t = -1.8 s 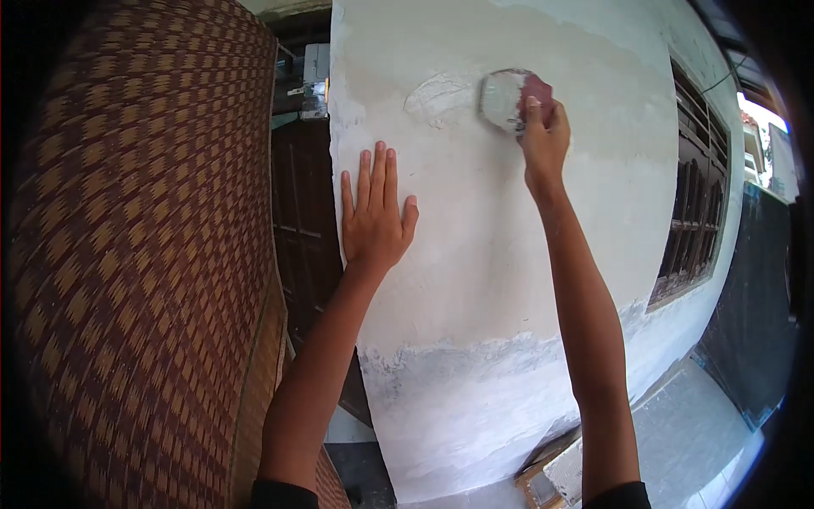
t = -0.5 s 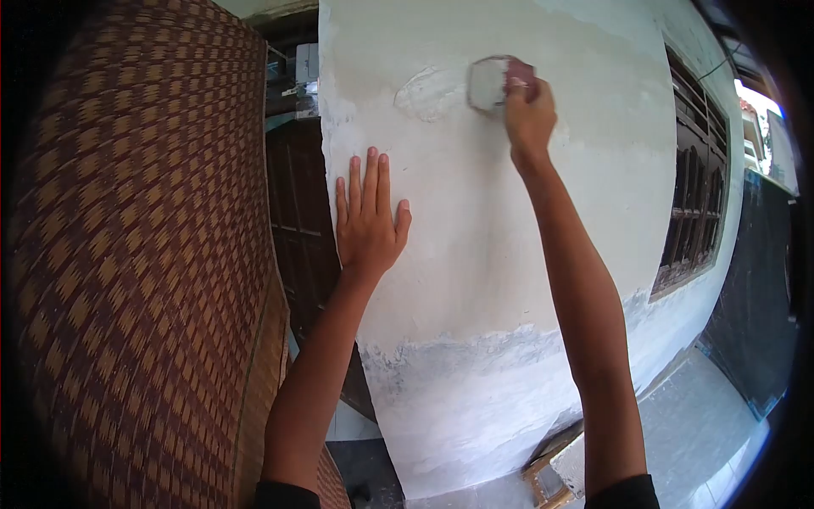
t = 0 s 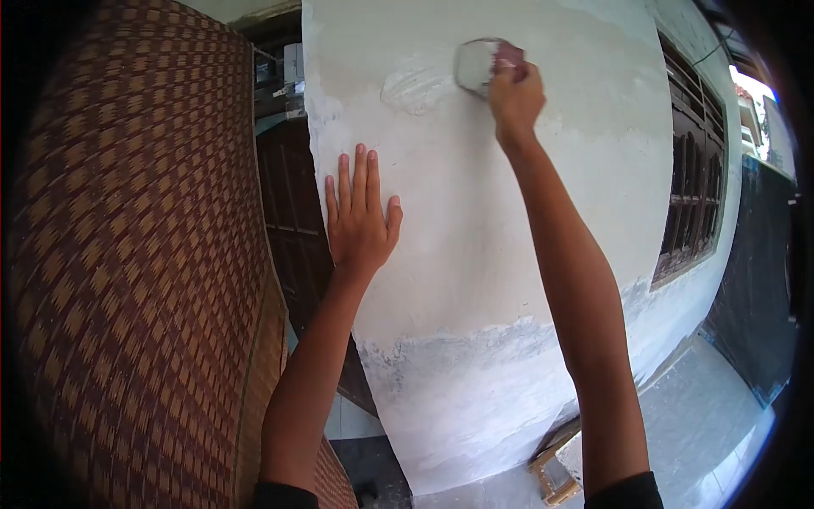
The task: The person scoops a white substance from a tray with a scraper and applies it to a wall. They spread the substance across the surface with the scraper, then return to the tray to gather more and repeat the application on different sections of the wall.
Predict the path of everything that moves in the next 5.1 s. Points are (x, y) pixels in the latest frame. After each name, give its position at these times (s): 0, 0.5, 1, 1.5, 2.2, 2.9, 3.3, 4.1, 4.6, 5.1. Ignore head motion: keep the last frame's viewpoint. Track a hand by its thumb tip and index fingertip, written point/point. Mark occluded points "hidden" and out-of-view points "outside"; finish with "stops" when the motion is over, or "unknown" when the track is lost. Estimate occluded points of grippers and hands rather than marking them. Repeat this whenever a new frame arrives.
maroon plastic scraper: (488, 66) (507, 80) (516, 88) (528, 92) (469, 85) (537, 96) (552, 101) (524, 92) (489, 81) (499, 70)
right hand: (502, 63)/(504, 63) (516, 79)/(518, 79) (525, 91)/(524, 92) (539, 91)/(533, 96) (502, 81)/(504, 81) (552, 99)/(550, 99) (560, 102)/(556, 104) (536, 93)/(537, 92) (503, 79)/(507, 75) (509, 72)/(515, 66)

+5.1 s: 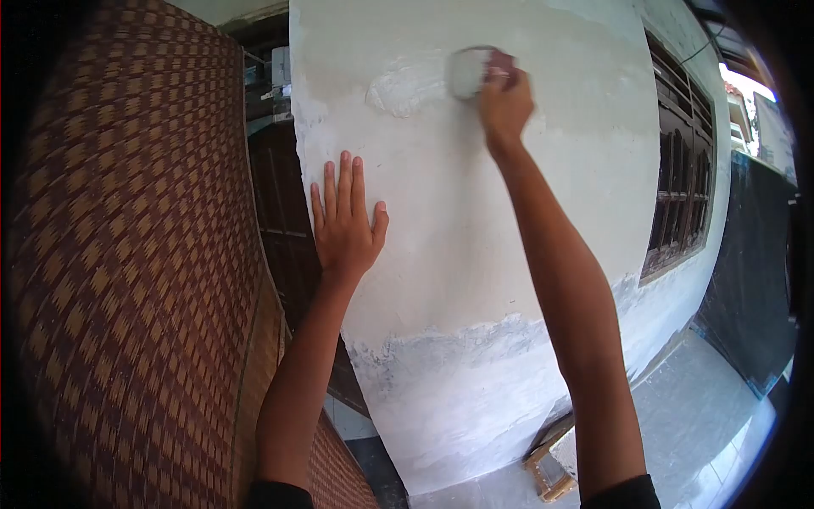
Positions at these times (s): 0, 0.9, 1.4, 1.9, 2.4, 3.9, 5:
maroon plastic scraper: (482, 73) (475, 72) (514, 72) (484, 77) (511, 86) (488, 89) (477, 80)
right hand: (491, 74)/(498, 68) (503, 73)/(505, 70) (534, 75)/(535, 74) (505, 75)/(504, 74) (528, 87)/(527, 86) (498, 84)/(498, 81) (495, 79)/(494, 75)

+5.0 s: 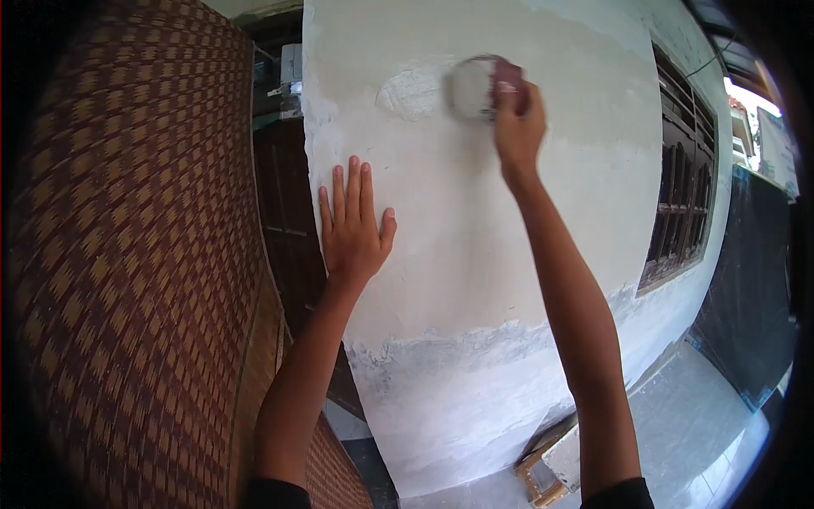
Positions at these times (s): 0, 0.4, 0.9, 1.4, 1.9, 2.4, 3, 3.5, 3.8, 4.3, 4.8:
maroon plastic scraper: (487, 88) (530, 94) (529, 94) (430, 78) (589, 141) (591, 164) (653, 233) (647, 335) (628, 393) (609, 440) (598, 444)
right hand: (505, 87)/(505, 83) (539, 93)/(540, 92) (541, 97)/(544, 97) (456, 70)/(461, 66) (600, 143)/(598, 145) (604, 167)/(599, 171) (662, 234)/(655, 232) (652, 335)/(648, 332) (633, 390)/(631, 388) (611, 438)/(613, 436) (599, 444)/(601, 441)

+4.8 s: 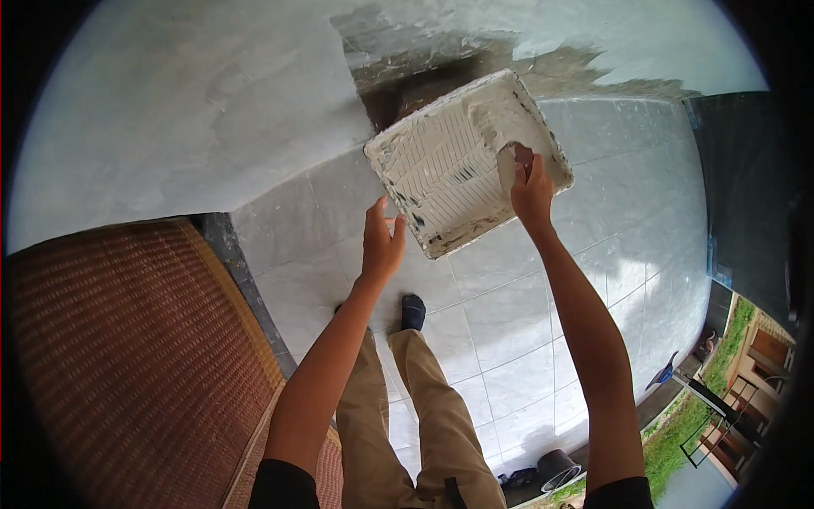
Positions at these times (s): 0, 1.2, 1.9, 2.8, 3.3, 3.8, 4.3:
maroon plastic scraper: (515, 163) (485, 185) (456, 212) (435, 227) (440, 225) (474, 197) hidden
left hand: (400, 216)/(386, 196) (413, 228)/(395, 202) (410, 232)/(395, 203) (407, 235)/(397, 205) (405, 235)/(396, 205) (365, 192)/(359, 160) unknown
right hand: (519, 164)/(527, 160) (492, 192)/(491, 185) (466, 221)/(464, 210) (443, 224)/(447, 216) (448, 215)/(443, 211) (489, 190)/(471, 172) unknown

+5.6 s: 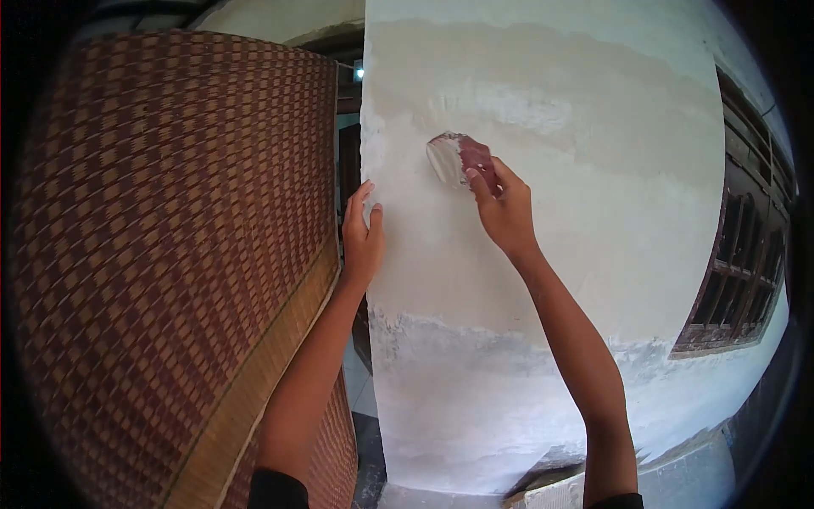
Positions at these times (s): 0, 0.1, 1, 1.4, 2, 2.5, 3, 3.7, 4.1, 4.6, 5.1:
maroon plastic scraper: (460, 160) (444, 154) (370, 144) (377, 155) (379, 173) (383, 160) (389, 123) (394, 121) (403, 126) (435, 121) (482, 124)
left hand: (375, 206)/(371, 183) (372, 202)/(367, 178) (368, 185)/(360, 160) (359, 185)/(367, 165) (353, 180)/(365, 164) (364, 182)/(367, 161) (388, 187)/(366, 159) stops
right hand: (470, 171)/(471, 162) (454, 163)/(456, 153) (389, 158)/(374, 138) (393, 168)/(384, 147) (395, 185)/(386, 166) (401, 173)/(398, 169) (391, 122)/(408, 120) (398, 118)/(415, 117) (410, 121)/(426, 121) (438, 119)/(456, 120) (479, 120)/(490, 127)

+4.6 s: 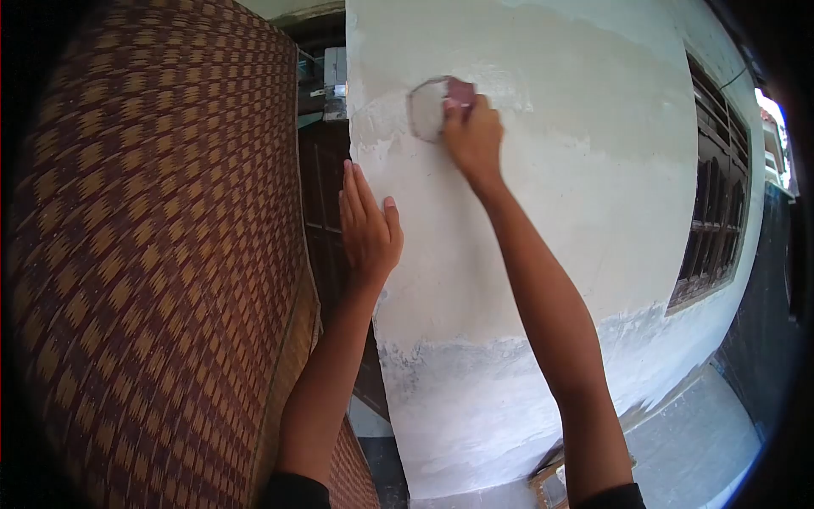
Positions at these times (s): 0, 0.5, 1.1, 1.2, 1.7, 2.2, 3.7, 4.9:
maroon plastic scraper: (440, 107) (499, 110) (514, 111) (452, 111) (580, 119) (611, 151) (632, 433) (603, 456)
left hand: (387, 197)/(355, 165) (387, 197)/(354, 165) (386, 198)/(351, 166) (386, 198)/(350, 166) (382, 199)/(349, 167) (428, 221)/(396, 193) (582, 448)/(579, 443) (568, 492)/(559, 488)
right hand: (448, 103)/(465, 105) (500, 104)/(506, 113) (520, 111)/(521, 112) (474, 107)/(483, 104) (588, 120)/(586, 120) (614, 153)/(617, 154) (635, 430)/(634, 429) (604, 458)/(606, 455)

